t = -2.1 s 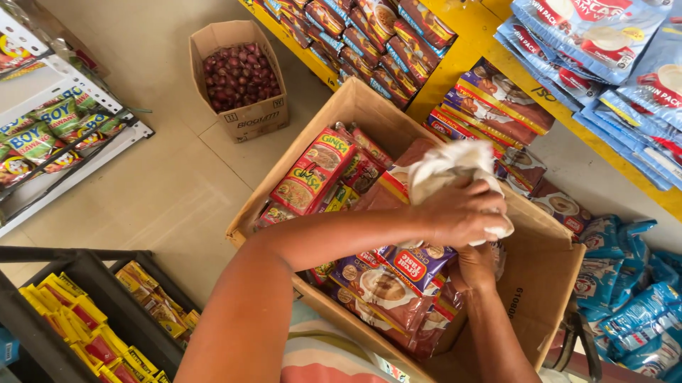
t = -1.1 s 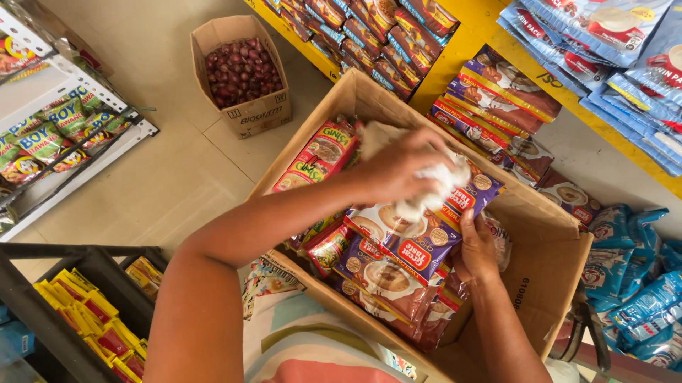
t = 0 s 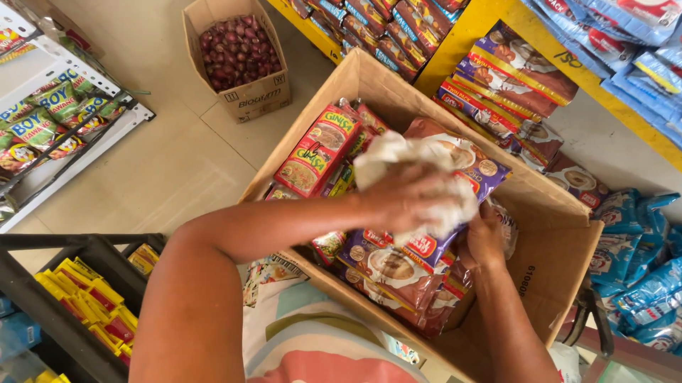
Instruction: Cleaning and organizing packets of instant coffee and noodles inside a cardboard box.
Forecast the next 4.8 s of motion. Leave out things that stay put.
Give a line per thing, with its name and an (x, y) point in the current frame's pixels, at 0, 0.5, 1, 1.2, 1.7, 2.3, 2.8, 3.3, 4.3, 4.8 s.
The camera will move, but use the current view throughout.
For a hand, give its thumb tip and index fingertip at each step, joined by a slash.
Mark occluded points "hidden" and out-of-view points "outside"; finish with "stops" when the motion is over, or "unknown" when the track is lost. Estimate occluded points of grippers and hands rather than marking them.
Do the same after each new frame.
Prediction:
white cleaning cloth: (413, 176) (435, 151) (441, 146) (444, 142) (388, 188) (393, 175) (395, 188) (492, 277) (438, 209) (426, 210)
bundle of purple-brown Great Taste coffee sachets: (437, 191) (428, 193) (431, 198) (427, 196) (439, 197) (471, 245) (468, 241) (461, 239) (492, 224) (508, 242)
left hand: (437, 225)/(459, 199) (436, 164)/(453, 145) (480, 197)/(503, 166) (444, 152)/(456, 130) (394, 245)/(427, 232) (426, 280)/(490, 200) (396, 229)/(420, 184) (458, 278)/(531, 264) (439, 227)/(462, 179) (443, 222)/(459, 179)
right hand: (465, 202)/(462, 190) (466, 195)/(461, 190) (457, 206)/(462, 191) (455, 204)/(458, 191) (464, 205)/(463, 187) (484, 284)/(490, 209) (495, 288)/(527, 243) (506, 280)/(515, 251) (528, 299)/(543, 216) (505, 290)/(562, 225)

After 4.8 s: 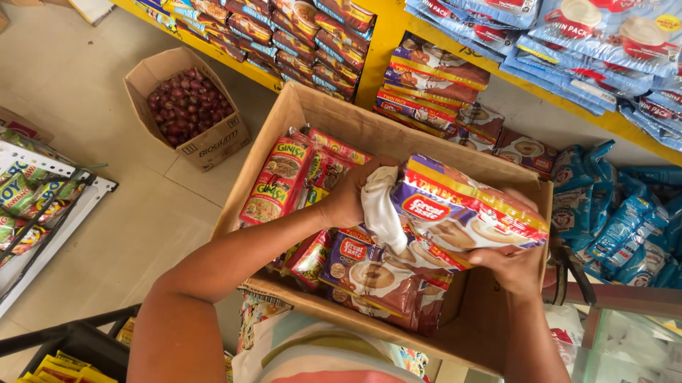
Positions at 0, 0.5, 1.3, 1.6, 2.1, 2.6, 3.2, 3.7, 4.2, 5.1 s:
white cleaning cloth: (382, 207) (361, 230) (439, 207) (445, 205) (417, 197) (406, 182) (384, 151) (315, 265) stops
bundle of purple-brown Great Taste coffee sachets: (464, 218) (445, 220) (455, 226) (423, 209) (446, 230) (461, 205) (455, 218) (481, 221) (452, 226) (422, 204)
left hand: (402, 215)/(405, 172) (379, 239)/(408, 192) (453, 207)/(467, 164) (497, 250)/(502, 207) (421, 163)/(411, 145) (430, 250)/(457, 230) (424, 138)/(384, 149) (412, 174)/(386, 165) (432, 251)/(424, 185) (408, 183)/(412, 167)
right hand: (471, 263)/(509, 191) (448, 268)/(489, 195) (456, 240)/(480, 203) (448, 241)/(475, 220) (441, 244)/(479, 214) (489, 222)/(501, 197) (530, 209)/(514, 188) (565, 211)/(528, 188) (533, 206)/(508, 185) (467, 220)/(453, 208)

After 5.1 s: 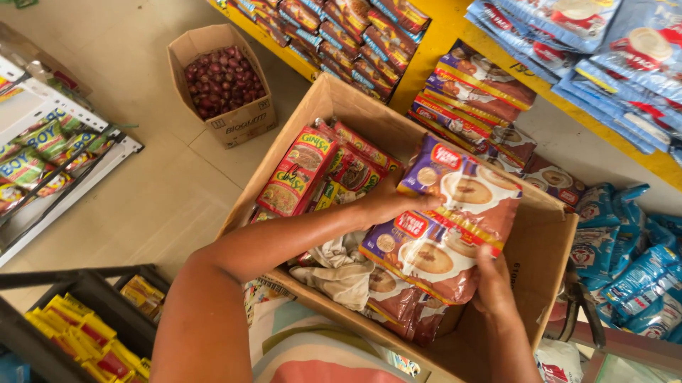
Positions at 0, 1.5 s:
white cleaning cloth: (339, 271) (532, 236)
bundle of purple-brown Great Taste coffee sachets: (445, 220) (418, 219)
left hand: (438, 198)/(442, 182) (410, 186)/(414, 172)
right hand: (488, 243)/(474, 229) (532, 253)/(549, 240)

